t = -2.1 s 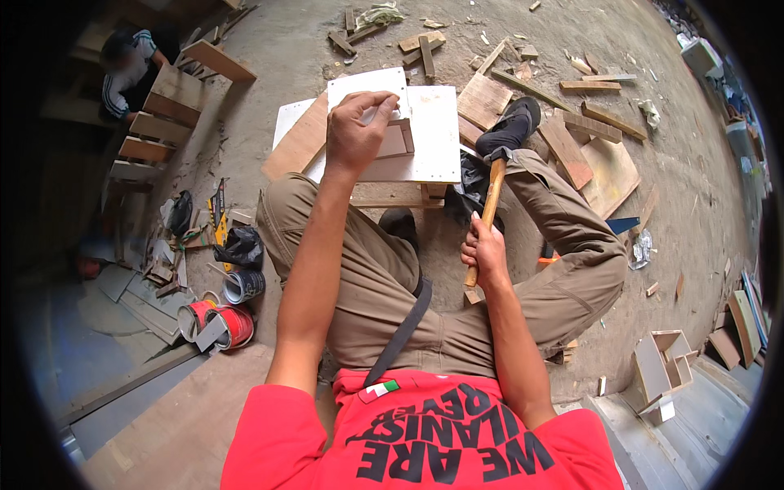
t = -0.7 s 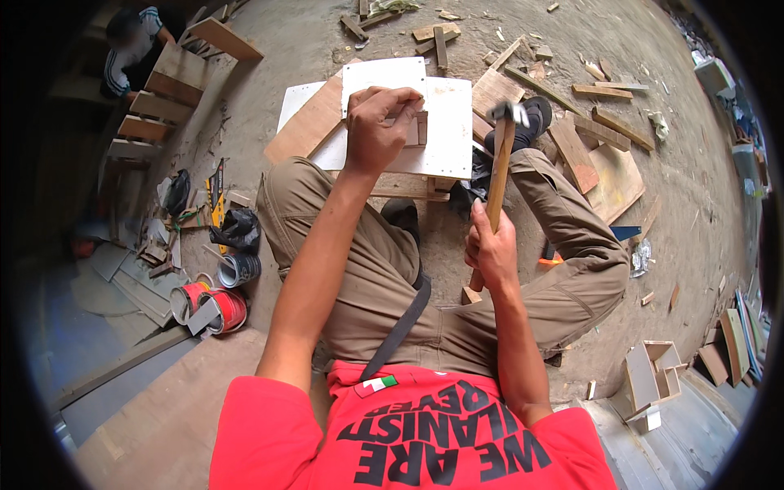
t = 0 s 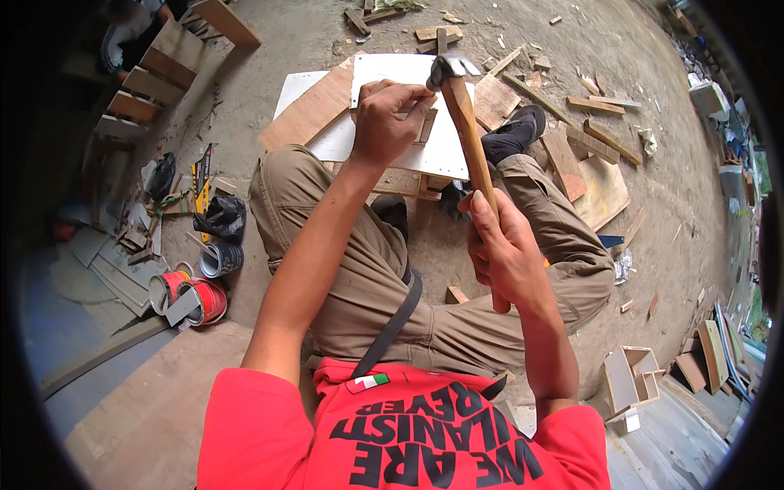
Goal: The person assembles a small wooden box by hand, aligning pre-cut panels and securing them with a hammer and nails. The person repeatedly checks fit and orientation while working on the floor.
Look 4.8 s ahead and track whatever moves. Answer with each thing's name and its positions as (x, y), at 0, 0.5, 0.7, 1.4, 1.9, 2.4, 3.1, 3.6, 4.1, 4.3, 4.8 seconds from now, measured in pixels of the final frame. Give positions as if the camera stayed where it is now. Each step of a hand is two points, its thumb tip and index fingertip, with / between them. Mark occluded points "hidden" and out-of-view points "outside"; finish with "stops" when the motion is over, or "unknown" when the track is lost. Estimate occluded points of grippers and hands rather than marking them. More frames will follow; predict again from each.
claw hammer with wooden handle: (472, 149) (487, 139) (474, 146) (470, 144) (477, 150) (478, 141) (476, 139) (491, 125) (455, 148) (466, 145) (479, 171)
left hand: (432, 99)/(430, 95) (433, 101)/(431, 95) (432, 102)/(431, 95) (416, 54)/(408, 60) (415, 55)/(405, 63) (410, 52)/(396, 61) (410, 51)/(395, 61) (410, 52)/(398, 66) stops
right hand: (481, 194)/(464, 210) (486, 191)/(470, 203) (477, 195)/(468, 213) (478, 193)/(462, 208) (494, 196)/(467, 209) (493, 191)/(466, 200) (488, 201)/(461, 212) (481, 210)/(460, 205) (463, 217)/(450, 225) (470, 218)/(452, 222) (480, 220)/(458, 234)

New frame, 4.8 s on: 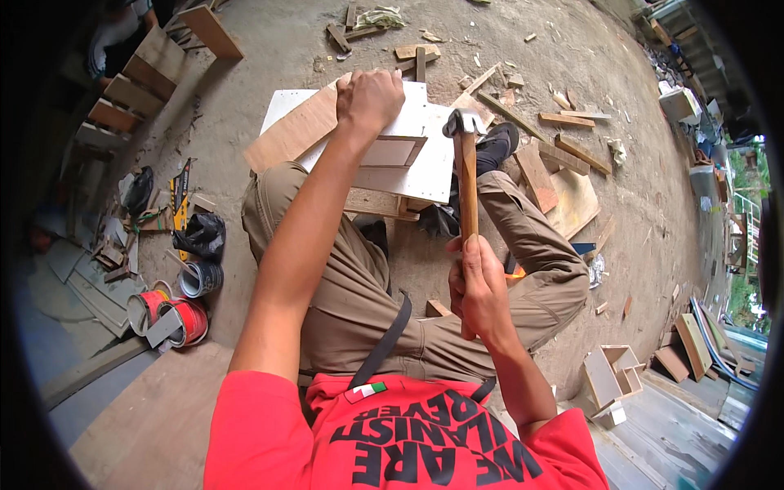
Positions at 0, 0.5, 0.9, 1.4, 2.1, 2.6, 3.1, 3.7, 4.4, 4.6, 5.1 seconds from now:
claw hammer with wooden handle: (468, 194) (472, 172) (486, 127) (471, 146) (495, 100) (495, 122) (491, 144) (518, 116) (507, 130) (506, 134) (504, 148)
small white wooden box: (390, 124) (390, 104) (397, 97) (395, 99) (402, 100) (403, 102) (403, 104) (404, 104) (404, 105) (402, 107) (398, 108)
left hand: (398, 76)/(384, 92) (393, 60)/(382, 77) (402, 52)/(385, 66) (400, 53)/(384, 72) (405, 55)/(390, 75) (404, 55)/(390, 75) (403, 56)/(387, 74) stops
right hand: (470, 239)/(449, 252) (460, 221)/(444, 221) (476, 188)/(482, 168) (470, 204)/(475, 190) (485, 176)/(487, 168) (490, 174)/(488, 174) (495, 185)/(496, 187) (513, 174)/(504, 178) (495, 189)/(493, 193) (506, 189)/(503, 190) (504, 198)/(503, 207)

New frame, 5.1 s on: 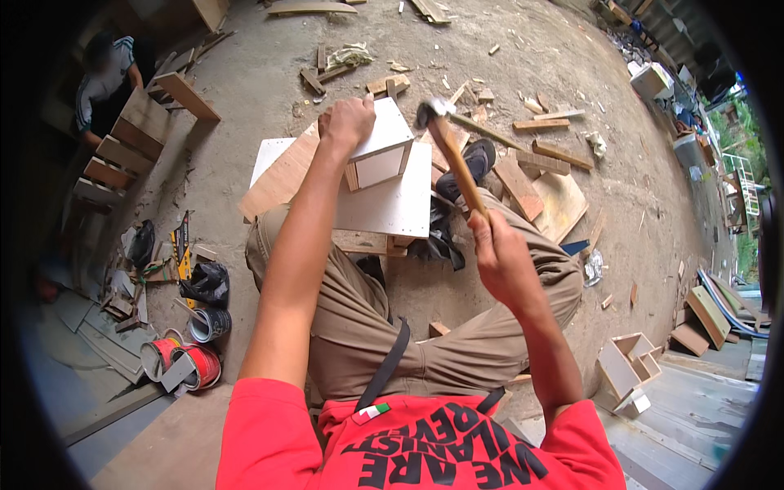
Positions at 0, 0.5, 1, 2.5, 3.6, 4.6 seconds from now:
claw hammer with wooden handle: (458, 169) (461, 177) (464, 233) (454, 277) stops
small white wooden box: (376, 143) (378, 146) (362, 152) (450, 209) (441, 197) (369, 164)
left hand: (369, 97)/(359, 116) (371, 96)/(360, 114) (324, 110)/(329, 129) (425, 212)/(411, 168) (395, 169)/(406, 174) (344, 138)/(352, 139)
right hand: (478, 214)/(479, 223) (465, 222)/(464, 225) (454, 251)/(454, 267) (478, 220)/(491, 187) (481, 211)/(476, 190) (449, 227)/(449, 234)

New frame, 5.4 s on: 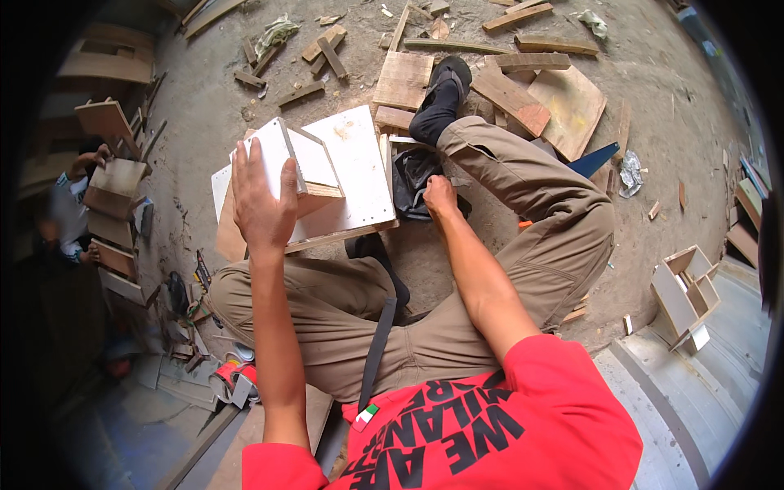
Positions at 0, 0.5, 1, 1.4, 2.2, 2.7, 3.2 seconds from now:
right hand: (427, 183)/(427, 179) (422, 181)/(427, 154) (418, 183)/(423, 180) (425, 171)/(424, 166) (414, 180)/(420, 162) (418, 185)/(421, 174) (419, 175)/(423, 174)

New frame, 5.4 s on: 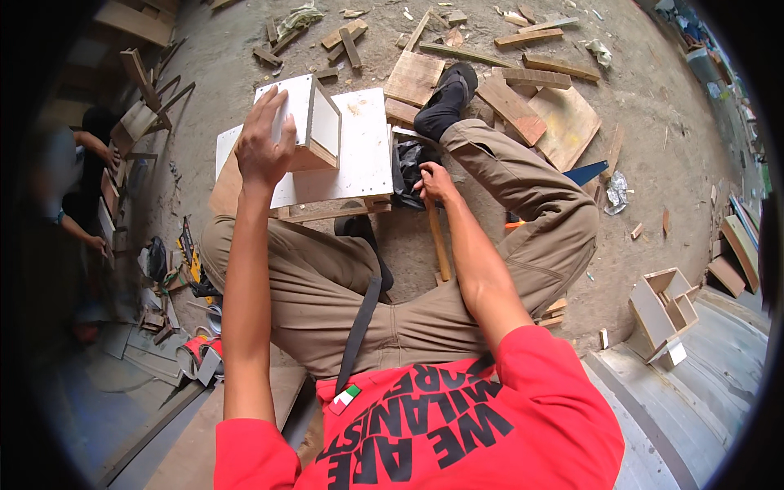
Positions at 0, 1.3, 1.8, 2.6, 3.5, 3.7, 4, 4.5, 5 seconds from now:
claw hammer with wooden handle: (435, 225) (435, 225) (435, 225) (439, 220) (424, 137) (418, 145) (436, 148) (447, 145) (417, 139)
small metal nail: hidden (426, 162) (393, 151) (363, 158) (266, 104) (278, 82) (294, 95) (295, 97) (294, 103)
left hand: (288, 115)/(285, 90) (276, 107)/(285, 81) (379, 160)/(383, 148) (365, 157)/(367, 153) (265, 111)/(272, 96) (281, 87)/(280, 81) (294, 100)/(291, 93) stops
right hand: (422, 171)/(419, 170) (424, 160)/(429, 162) (414, 143)/(404, 156) (421, 225)/(444, 224) (418, 148)/(428, 161) (416, 151)/(423, 166) (431, 143)/(428, 161) (444, 138)/(434, 157) (413, 138)/(409, 153)

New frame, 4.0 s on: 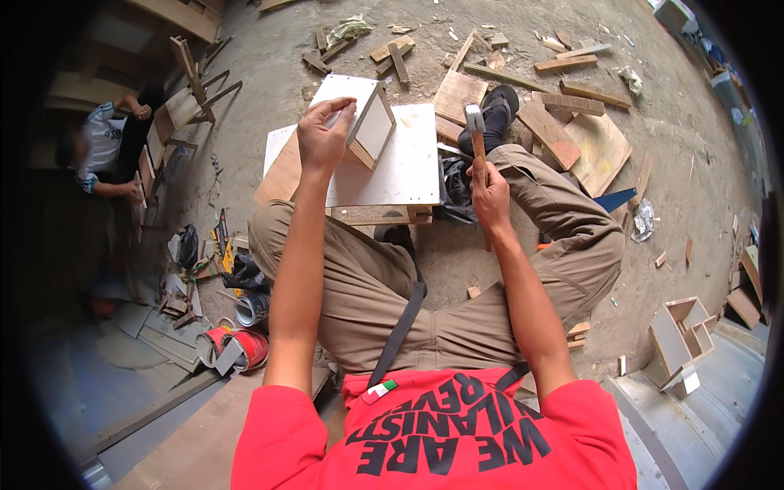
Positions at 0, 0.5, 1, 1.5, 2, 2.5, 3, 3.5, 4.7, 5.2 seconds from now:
claw hammer with wooden handle: (480, 165) (491, 162) (464, 154) (379, 117) (377, 114) (392, 110) (401, 127) (359, 118) (379, 141) (367, 89)
left hand: (353, 107)/(350, 100) (353, 108)/(351, 103) (356, 110)/(351, 106) (364, 110)/(359, 110) (368, 111)/(364, 109) (367, 112)/(362, 109) (333, 70)/(324, 78) (349, 74)/(342, 99) stops
right hand: (477, 161)/(472, 177) (489, 157)/(478, 174) (463, 153)/(457, 168) (401, 128)/(419, 140) (401, 121)/(423, 135) (414, 124)/(433, 134) (430, 144)/(435, 125) (407, 134)/(416, 119) (418, 155)/(422, 141) (409, 137)/(415, 127)

